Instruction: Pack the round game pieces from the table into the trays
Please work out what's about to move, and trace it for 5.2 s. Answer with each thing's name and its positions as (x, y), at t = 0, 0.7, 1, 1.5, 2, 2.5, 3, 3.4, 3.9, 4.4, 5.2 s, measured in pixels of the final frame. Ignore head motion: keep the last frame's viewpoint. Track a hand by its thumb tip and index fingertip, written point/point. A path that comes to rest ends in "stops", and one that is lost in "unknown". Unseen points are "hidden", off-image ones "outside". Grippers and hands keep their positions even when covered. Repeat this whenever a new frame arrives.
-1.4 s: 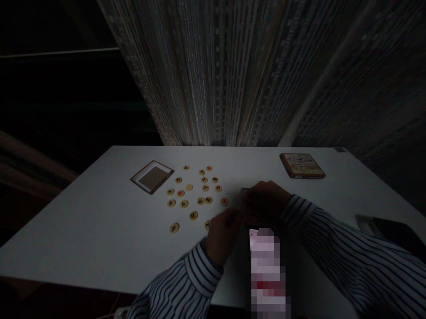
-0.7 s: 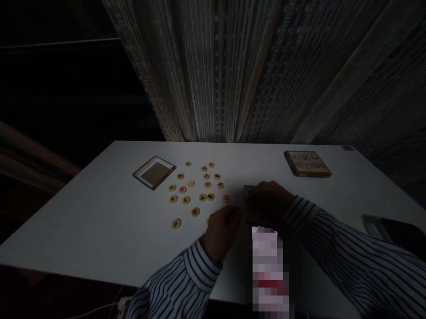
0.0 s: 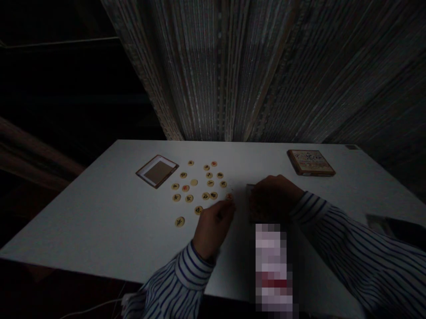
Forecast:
round wooden piece with red character: (186, 188) (186, 186) (186, 185) (221, 183) (254, 185) hidden hidden hidden hidden hidden hidden
right hand: (259, 196)/(257, 195) (198, 184)/(196, 184) (203, 182)/(200, 182) (221, 186)/(224, 182) (257, 190)/(250, 183) (253, 187)/(255, 190) (252, 190)/(254, 192) (256, 191)/(253, 191) (257, 193)/(252, 193) (258, 193)/(251, 191) (257, 196)/(248, 191)

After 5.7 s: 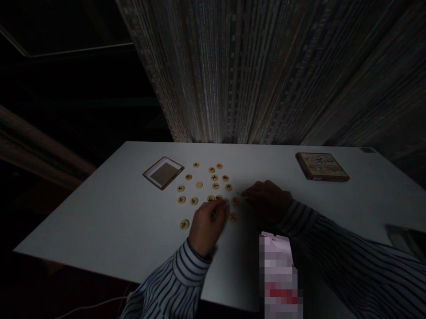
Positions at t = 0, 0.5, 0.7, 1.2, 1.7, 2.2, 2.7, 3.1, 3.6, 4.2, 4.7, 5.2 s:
left hand: (224, 207)/(227, 202) (225, 203)/(227, 199) (240, 201)/(242, 199) (254, 213)/(255, 203) (255, 217)/(257, 209) (246, 213)/(248, 206) (233, 222)/(234, 209) (236, 218)/(238, 205) (259, 219)/(258, 207) (267, 214)/(268, 210) (255, 213)/(255, 210) (255, 214)/(255, 211)
right hand: (248, 201)/(242, 198) (235, 201)/(235, 199) (243, 206)/(239, 200) (277, 197)/(274, 196) (275, 200)/(272, 200) (273, 200)/(268, 200) (247, 216)/(244, 214) (250, 216)/(245, 213) (270, 217)/(263, 213) (283, 208)/(278, 201) (279, 197)/(277, 196) (277, 196)/(277, 197)

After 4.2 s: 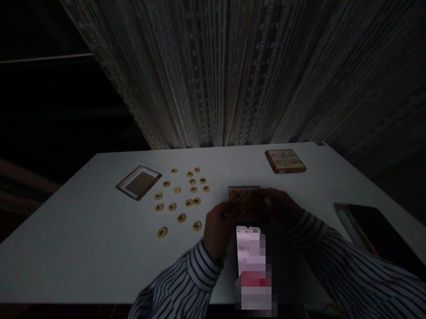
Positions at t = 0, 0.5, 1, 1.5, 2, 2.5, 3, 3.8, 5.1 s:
round wooden piece with red character: (197, 169) (197, 169) (197, 169) (197, 169) (197, 169) (197, 169) (197, 169) (196, 169) (251, 182)
left hand: (237, 209)/(239, 205) (228, 209)/(229, 207) (228, 210)/(230, 208) (229, 211)/(230, 209) (225, 213)/(226, 210) (210, 206)/(213, 204) (216, 209)/(218, 207) (182, 174)/(186, 169) (244, 181)/(248, 182)
right hand: (253, 201)/(249, 196) (250, 192)/(250, 192) (249, 192)/(250, 193) (254, 194)/(250, 195) (259, 193)/(253, 189) (255, 194)/(250, 194) (255, 194)/(249, 194) (198, 173)/(196, 167) (254, 187)/(248, 180)

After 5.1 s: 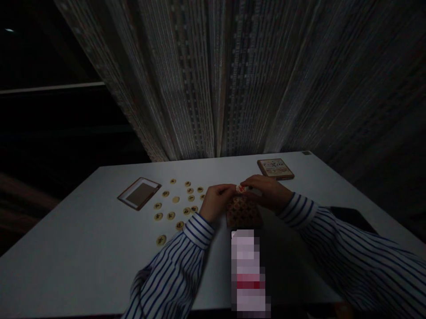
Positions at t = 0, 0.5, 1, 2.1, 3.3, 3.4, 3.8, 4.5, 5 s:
left hand: (235, 188)/(239, 189) (225, 204)/(227, 202) (224, 205)/(227, 203) (223, 207)/(226, 204) stops
right hand: (243, 193)/(239, 187) (252, 199)/(250, 196) (253, 199)/(249, 197) (253, 206)/(249, 203) (253, 197)/(249, 196) (253, 197)/(249, 196) (253, 197)/(249, 196) (256, 206)/(252, 203) (256, 205)/(252, 203)

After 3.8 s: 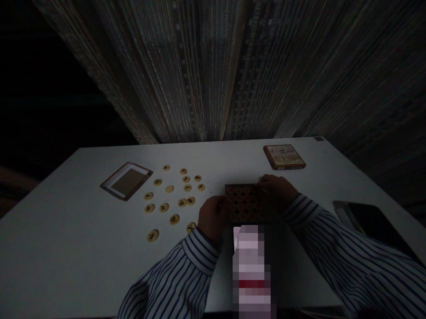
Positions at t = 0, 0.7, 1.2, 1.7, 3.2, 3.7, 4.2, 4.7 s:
left hand: (224, 202)/(227, 198) (225, 203)/(227, 199) (224, 204)/(228, 200) (224, 204)/(227, 201) (221, 226)/(225, 216) (212, 264)/(217, 253) (171, 268)/(174, 258) (154, 243)/(151, 234)
right hand: (258, 190)/(253, 188) (260, 200)/(256, 196) (260, 200)/(256, 196) (259, 208)/(255, 204) (260, 205)/(255, 194) (275, 235)/(269, 223) (224, 248)/(217, 241) (174, 240)/(170, 233)

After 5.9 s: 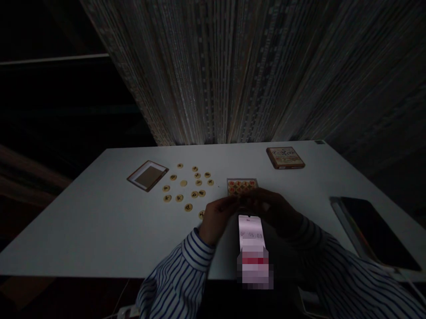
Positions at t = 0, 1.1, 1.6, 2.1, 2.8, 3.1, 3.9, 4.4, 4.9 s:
round wooden piece with black character: (167, 198) (167, 198) (167, 198) (167, 198) (167, 197) (195, 198) hidden hidden hidden
left hand: (239, 204)/(241, 198) (230, 206)/(231, 201) (230, 208)/(232, 203) (186, 214)/(186, 209) (169, 200)/(168, 194) (194, 204)/(194, 195) (240, 195)/(244, 192) (227, 204)/(229, 201) (229, 205)/(230, 203)
right hand: (246, 205)/(239, 198) (261, 205)/(255, 200) (261, 204)/(257, 199) unknown

